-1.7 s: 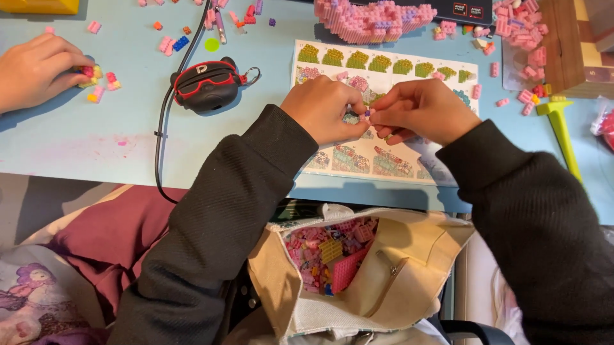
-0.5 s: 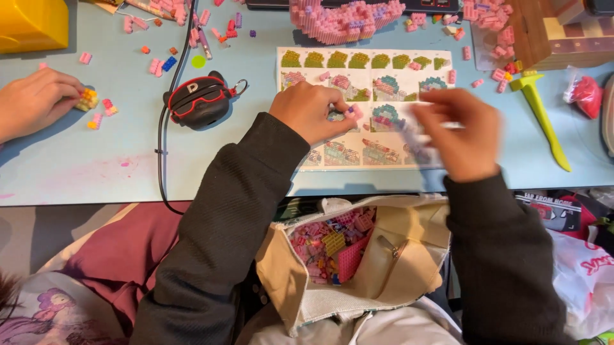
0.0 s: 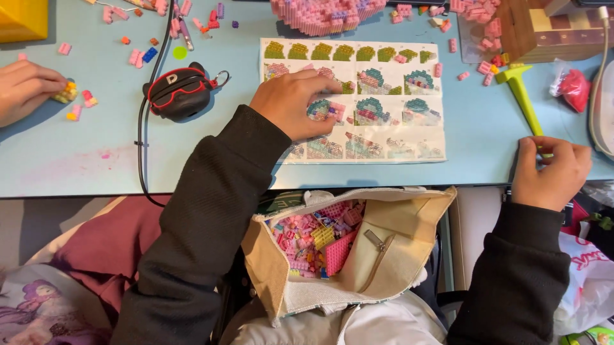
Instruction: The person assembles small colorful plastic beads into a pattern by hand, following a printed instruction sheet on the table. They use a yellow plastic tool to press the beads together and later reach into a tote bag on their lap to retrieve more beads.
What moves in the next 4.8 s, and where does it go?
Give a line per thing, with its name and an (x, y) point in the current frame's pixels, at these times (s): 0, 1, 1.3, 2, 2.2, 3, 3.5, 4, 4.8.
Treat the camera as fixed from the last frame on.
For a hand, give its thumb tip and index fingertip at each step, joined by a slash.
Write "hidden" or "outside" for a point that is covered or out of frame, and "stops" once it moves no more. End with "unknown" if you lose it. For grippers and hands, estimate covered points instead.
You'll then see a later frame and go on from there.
lime-green plastic hammer tool: (527, 107) (392, 130) (387, 124) (422, 114) (383, 120) (419, 112) stops
small pink and purple block piece: (335, 110) (335, 113) (337, 113) (336, 111) (337, 112) (335, 117) (337, 106) (365, 100) (357, 116)
left hand: (331, 118)/(338, 92) (332, 117)/(328, 109) (332, 119)/(331, 109) (333, 113)/(330, 108) (333, 115)/(331, 109) (341, 128)/(340, 94) (336, 115)/(334, 101) (366, 116)/(363, 83) (355, 129)/(356, 106)
right hand: (532, 141)/(534, 143) (417, 180)/(424, 169) (411, 170)/(413, 160) (425, 169)/(422, 157) (403, 172)/(401, 160) (438, 131)/(445, 118) (357, 99)/(358, 94) (381, 112)/(365, 101) (369, 126)/(363, 113)

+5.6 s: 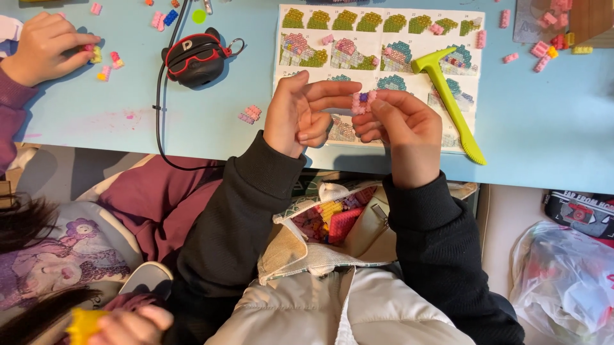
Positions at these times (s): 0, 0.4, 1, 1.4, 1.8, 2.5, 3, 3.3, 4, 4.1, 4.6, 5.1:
small pink and purple block piece: (363, 101) (362, 94) (357, 91) (358, 92) (359, 95) (363, 93) (367, 88) (372, 87) (368, 81) (368, 80) (367, 84) (370, 85)
left hand: (312, 74)/(356, 86) (308, 69)/(356, 72) (354, 102)/(350, 79) (356, 98)/(354, 80) (358, 102)/(355, 83) (361, 103)/(361, 81) (370, 99)/(372, 76) (374, 94)/(377, 77) (366, 87)/(367, 60) (366, 86)/(367, 61) (364, 84)/(367, 68) (369, 87)/(370, 63)
right hand: (375, 104)/(368, 98) (376, 100)/(368, 97) (370, 101)/(363, 98) (370, 99)/(364, 94) (370, 101)/(363, 96) (374, 102)/(368, 98) (374, 97)/(372, 86) (376, 99)/(379, 88) (370, 89)/(373, 78) (370, 89)/(374, 76) (365, 94)/(373, 83) (365, 95)/(375, 86)

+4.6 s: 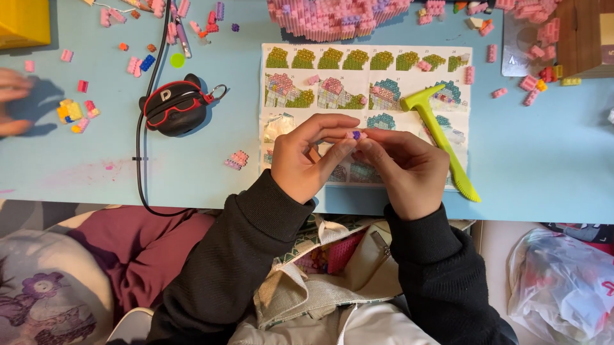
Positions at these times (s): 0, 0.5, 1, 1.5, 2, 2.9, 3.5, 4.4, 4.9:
small pink and purple block piece: (356, 135) (362, 137) (358, 137) (363, 144) (370, 141) (368, 145) (342, 143) (584, 131) hidden
left hand: (353, 139)/(355, 123) (358, 142)/(358, 118) (352, 139)/(349, 126) (353, 142)/(358, 122) (353, 147)/(365, 134) (350, 145)/(361, 155) (330, 140)/(343, 153) (339, 141)/(341, 150) (343, 143)/(336, 153)
right hand: (355, 143)/(363, 130) (355, 143)/(364, 132) (357, 154)/(365, 146) (374, 137)/(379, 125) (365, 142)/(370, 137) (363, 148)/(366, 140) (346, 142)/(335, 120) (583, 128)/(592, 135) (540, 119)/(554, 111)

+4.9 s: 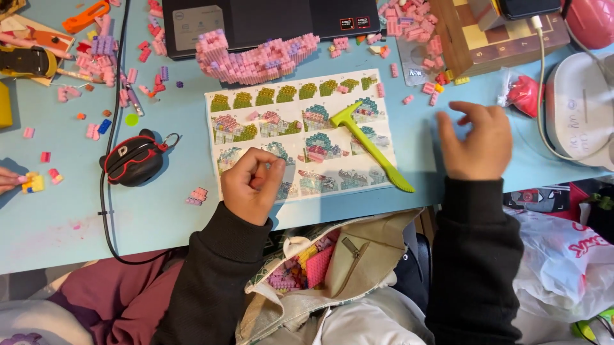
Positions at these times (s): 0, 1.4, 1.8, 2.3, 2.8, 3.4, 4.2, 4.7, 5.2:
small pink block cluster: hidden (275, 144) (274, 141) (273, 141) (272, 139) (272, 140) (272, 141) (290, 157) (287, 154)
left hand: (280, 161)/(278, 172) (268, 148)/(269, 135) (267, 149)/(272, 131) (268, 149)/(272, 131) (264, 150)/(271, 133) (266, 150)/(272, 134) (265, 150)/(272, 134) (293, 165)/(286, 153) (296, 166)/(276, 142)
right hand: (442, 114)/(451, 106) (299, 128)/(301, 123) (280, 140)/(281, 140) (279, 139)/(282, 139) (277, 138)/(279, 138) (273, 140)/(276, 138) (279, 138)/(277, 137) (382, 145)/(392, 125) (472, 128)/(475, 130)

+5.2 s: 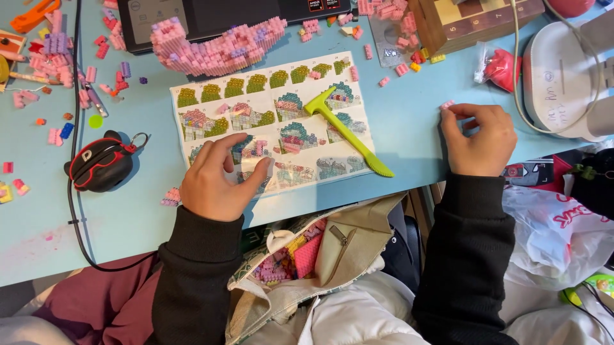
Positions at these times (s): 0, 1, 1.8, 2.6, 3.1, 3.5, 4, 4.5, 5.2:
small pink and purple block piece: (448, 106) (283, 174) outside stops
left hand: (268, 161)/(245, 137) (283, 175)/(280, 165) (187, 144)/(172, 114) (255, 158)/(251, 147) stops
right hand: (448, 109)/(450, 110) (294, 185)/(298, 178) (280, 168)/(284, 159) (272, 155)/(271, 149) (271, 153)/(271, 149) (268, 152)/(268, 149) (266, 152)/(269, 149) (277, 160)/(273, 157) (289, 161)/(293, 146)

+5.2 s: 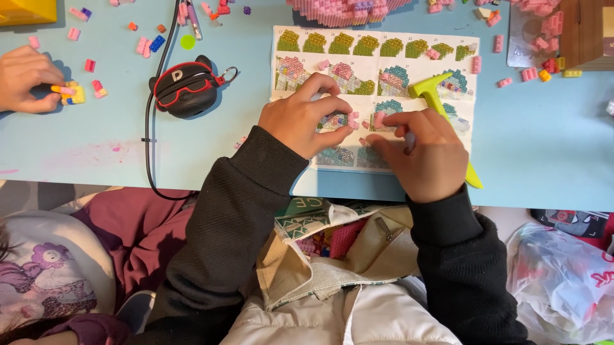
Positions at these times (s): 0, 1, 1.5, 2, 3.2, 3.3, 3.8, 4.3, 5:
small pink block cluster: (353, 120) (356, 119) (356, 119) (355, 120) (352, 120) (352, 120) (359, 122) (371, 72) (372, 71)
left hand: (349, 129)/(344, 116) (348, 128)/(346, 117) (347, 130)/(346, 117) (349, 130)/(347, 116) (349, 129)/(345, 118) (348, 129)/(345, 118) (352, 128)/(357, 111) (370, 84)/(378, 57) (367, 81)/(381, 44)
right hand: (378, 138)/(391, 124) (367, 128)/(367, 111) (369, 127)/(367, 109) (366, 125)/(366, 117) (392, 131)/(378, 115) (399, 132)/(387, 111) (360, 132)/(368, 113) (385, 81)/(387, 71) (385, 80)/(381, 68)

